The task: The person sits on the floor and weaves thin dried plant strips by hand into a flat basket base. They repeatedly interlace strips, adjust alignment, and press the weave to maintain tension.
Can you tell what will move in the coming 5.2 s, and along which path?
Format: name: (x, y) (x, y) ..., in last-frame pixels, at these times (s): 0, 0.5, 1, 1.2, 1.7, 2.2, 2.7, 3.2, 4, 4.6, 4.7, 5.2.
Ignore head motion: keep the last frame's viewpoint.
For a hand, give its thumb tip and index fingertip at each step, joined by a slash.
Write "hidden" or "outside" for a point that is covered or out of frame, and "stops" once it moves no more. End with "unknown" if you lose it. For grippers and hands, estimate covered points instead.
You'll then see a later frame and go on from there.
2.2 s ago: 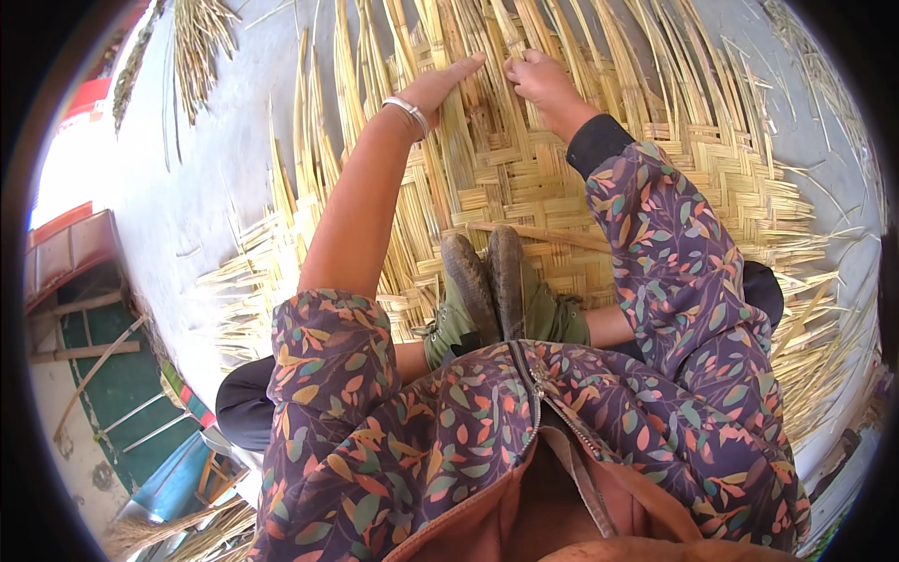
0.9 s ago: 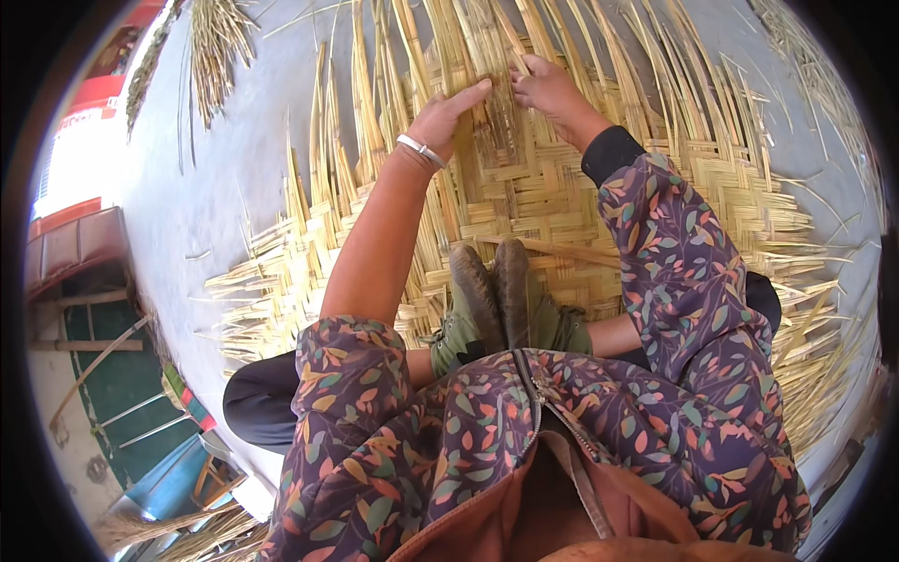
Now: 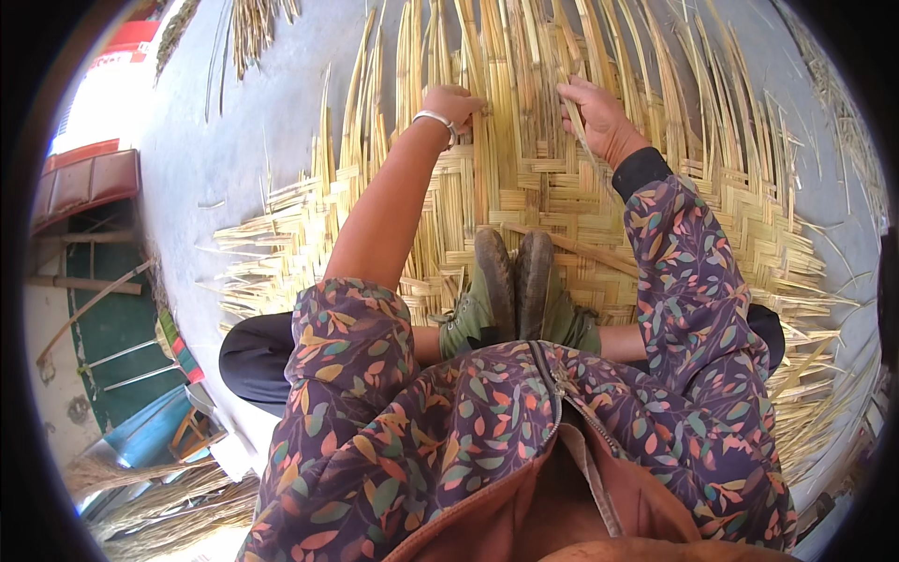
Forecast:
pale dried weaving strip: (576, 124) (576, 122) (573, 122) (577, 125) (496, 65) (448, 142) (408, 146) (423, 135) (401, 82) (464, 39) (462, 41) (464, 24)
left hand: (479, 100)/(477, 105) (473, 100)/(469, 95) (489, 64)/(500, 65) (496, 53)/(508, 57) (459, 42)/(466, 33) (431, 137)/(428, 134) (412, 136)/(423, 136) (417, 131)/(433, 130) (443, 102)/(441, 99) (486, 81)/(475, 80) (482, 81)/(469, 81) (478, 68)/(461, 66)
right hand: (557, 85)/(558, 76) (560, 86)/(560, 85) (563, 90)/(556, 87) (560, 89)/(549, 82) (549, 101)/(532, 97) (587, 137)/(590, 139) (583, 138)/(600, 138) (593, 133)/(614, 134) (491, 120)/(502, 119) (508, 109)/(516, 110) (500, 113)/(511, 113) (497, 113)/(517, 118)

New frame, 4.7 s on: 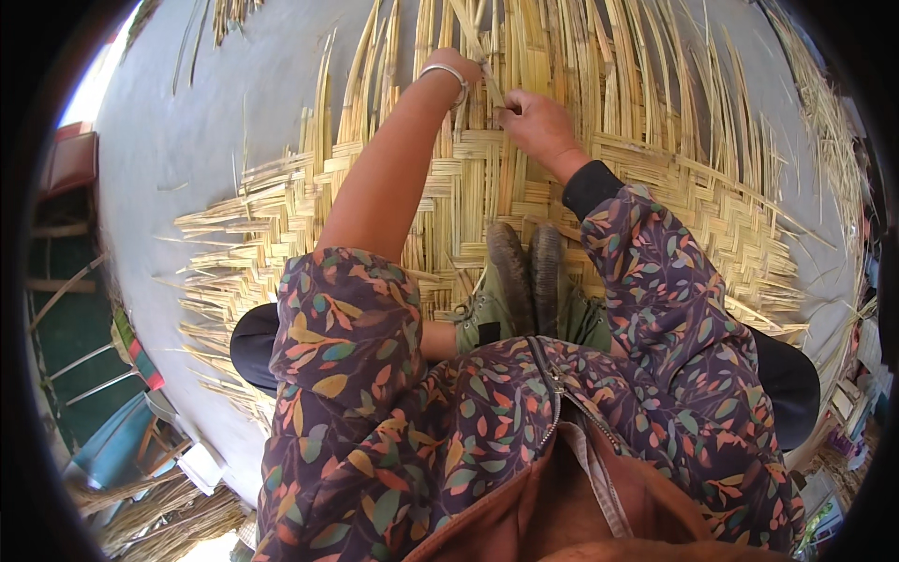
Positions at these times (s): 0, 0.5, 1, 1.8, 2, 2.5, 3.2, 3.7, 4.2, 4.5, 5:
pale dried weaving strip: (471, 35) (477, 18) (501, 50) (394, 115) (375, 115) (334, 119) (373, 54) (428, 32) (454, 24) (377, 31) (326, 109)
left hand: (477, 74)/(461, 72) (476, 61)/(456, 56) (487, 52)/(470, 54) (440, 110)/(444, 103) (429, 105)/(429, 96) (366, 123)/(368, 115) (397, 75)/(398, 67) (447, 74)/(441, 77) (448, 71)/(440, 64) (419, 55)/(424, 44) (381, 103)/(384, 93)
right hand: (500, 112)/(508, 112) (498, 112)/(515, 119) (509, 110)/(513, 115) (512, 112)/(511, 110) (507, 110)/(506, 107) (435, 121)/(439, 113) (427, 101)/(441, 98) (447, 95)/(465, 98) (457, 93)/(471, 97) (463, 111)/(458, 99) (459, 105)/(461, 101)

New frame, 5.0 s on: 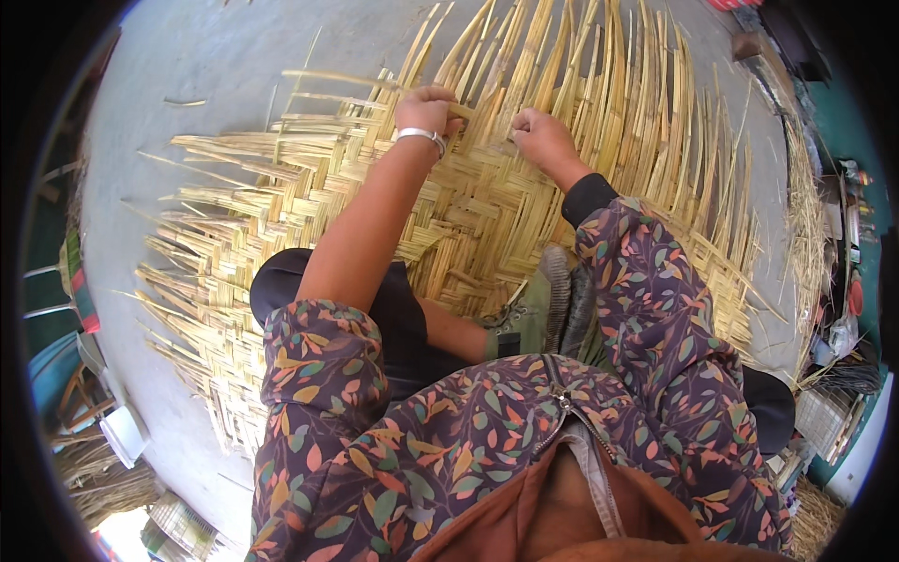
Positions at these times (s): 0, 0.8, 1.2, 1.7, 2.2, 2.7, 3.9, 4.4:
pale dried weaving strip: (393, 87) (379, 94) (372, 77) (378, 67) (370, 79) (395, 43) (409, 46) (374, 81)
left hand: (448, 103)/(453, 95) (370, 82)/(366, 81) (355, 70)/(369, 69) (420, 94)/(425, 70) (427, 76)/(422, 76) (459, 90)/(454, 79) (452, 72)/(459, 63) (422, 92)/(421, 87)
right hand: (516, 132)/(517, 129) (461, 109)/(453, 97) (456, 112)/(463, 106) (463, 120)/(468, 111) (465, 115)/(476, 110) (473, 106)/(487, 105) (478, 110)/(485, 110) (491, 111)/(487, 111)

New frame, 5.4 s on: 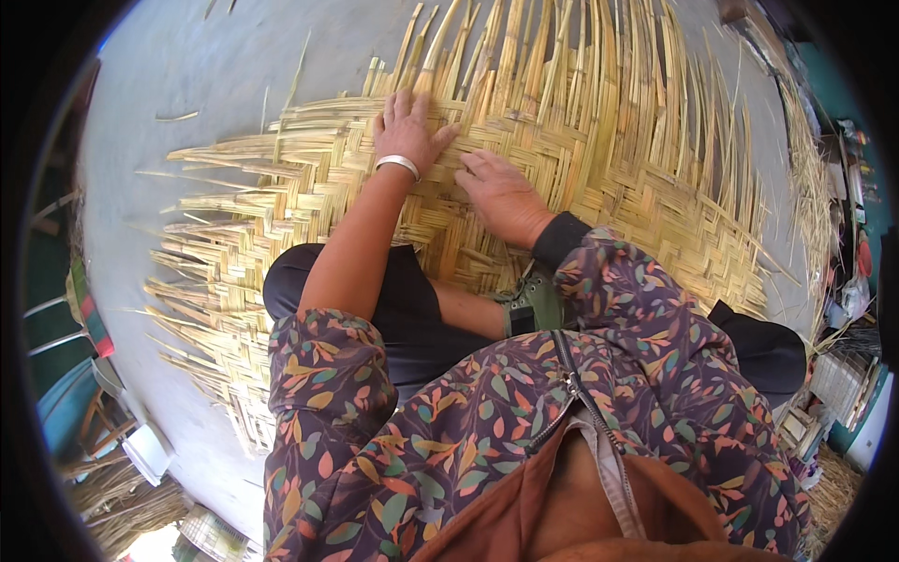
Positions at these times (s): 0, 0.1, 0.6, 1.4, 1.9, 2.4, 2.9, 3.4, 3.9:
long pale dried weaving strip: (700, 201) (700, 201) (710, 209) (759, 211) (785, 259) (825, 294) (833, 310) (824, 286) (773, 239)
left hand: (451, 128)/(424, 91) (456, 128)/(421, 91) (443, 135)/(421, 98) (561, 142)/(558, 123) (652, 182)/(647, 167) (790, 252)/(784, 241) (809, 277)/(800, 270) (836, 243)/(829, 237) (669, 149)/(671, 132)
right hand: (479, 192)/(462, 171) (500, 195)/(487, 174) (660, 187)/(655, 180) (745, 185)/(738, 182) (763, 233)/(757, 237) (799, 266)/(796, 262) (826, 298)/(822, 291) (824, 287)/(823, 278) (694, 247)/(689, 245)

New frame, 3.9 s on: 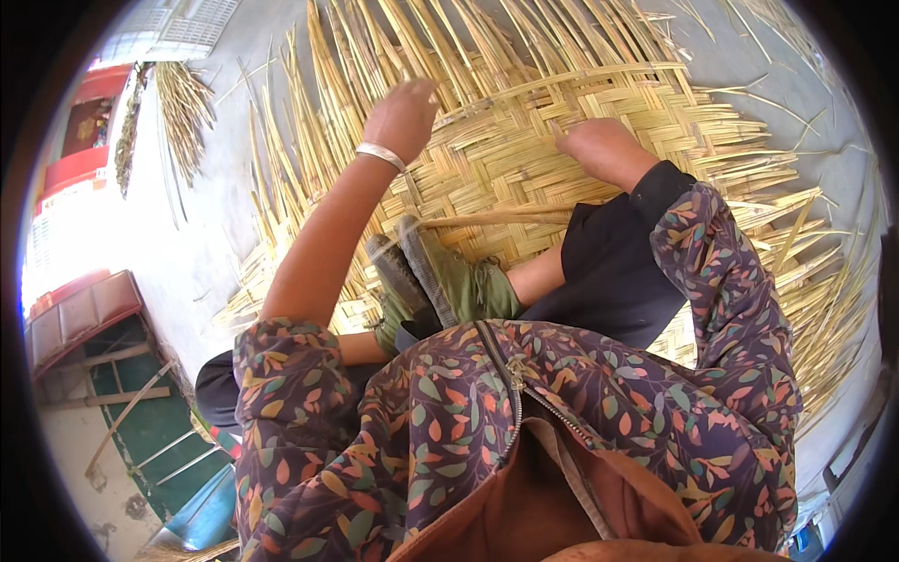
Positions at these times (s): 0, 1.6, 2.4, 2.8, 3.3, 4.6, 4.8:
long pale dried weaving strip: (562, 79) (471, 87) (526, 62) (543, 66) (535, 61) (410, 0) outside
left hand: (434, 101)/(431, 83) (368, 22)/(374, 24) (403, 95)/(389, 103) (392, 92)/(388, 99) (380, 99)/(374, 101) (447, 88)/(436, 96) (440, 85)/(436, 94)
right hand: (579, 148)/(574, 150) (514, 106)/(506, 96) (514, 80)/(516, 81) (523, 83)/(526, 85) (500, 90)/(502, 91) (470, 35)/(469, 25) (460, 30)/(464, 25)

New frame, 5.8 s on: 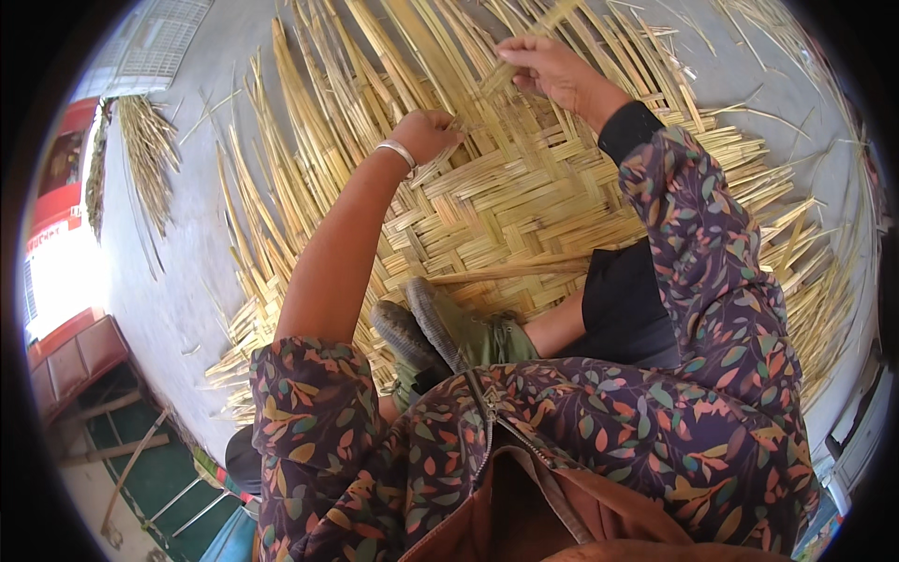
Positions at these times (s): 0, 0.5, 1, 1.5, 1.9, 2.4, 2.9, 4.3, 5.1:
long pale dried weaving strip: (527, 45) (597, 100) (614, 90) (538, 44) (517, 45) (484, 46) (452, 42) (593, 82) (620, 90)
left hand: (458, 138)/(447, 131) (454, 155)/(446, 143) (529, 132)/(514, 119) (519, 114)/(500, 119) (511, 112)/(494, 121) (500, 111)/(488, 125) (483, 105)/(478, 117) (487, 145)/(469, 119) (508, 155)/(501, 135)
right hand: (504, 55)/(496, 51) (547, 111)/(540, 107) (551, 119)/(542, 116) (531, 85)/(527, 77) (515, 89)/(513, 80) (485, 81)/(488, 74) (486, 70)/(487, 76) (551, 94)/(547, 92) (577, 96)/(572, 92)

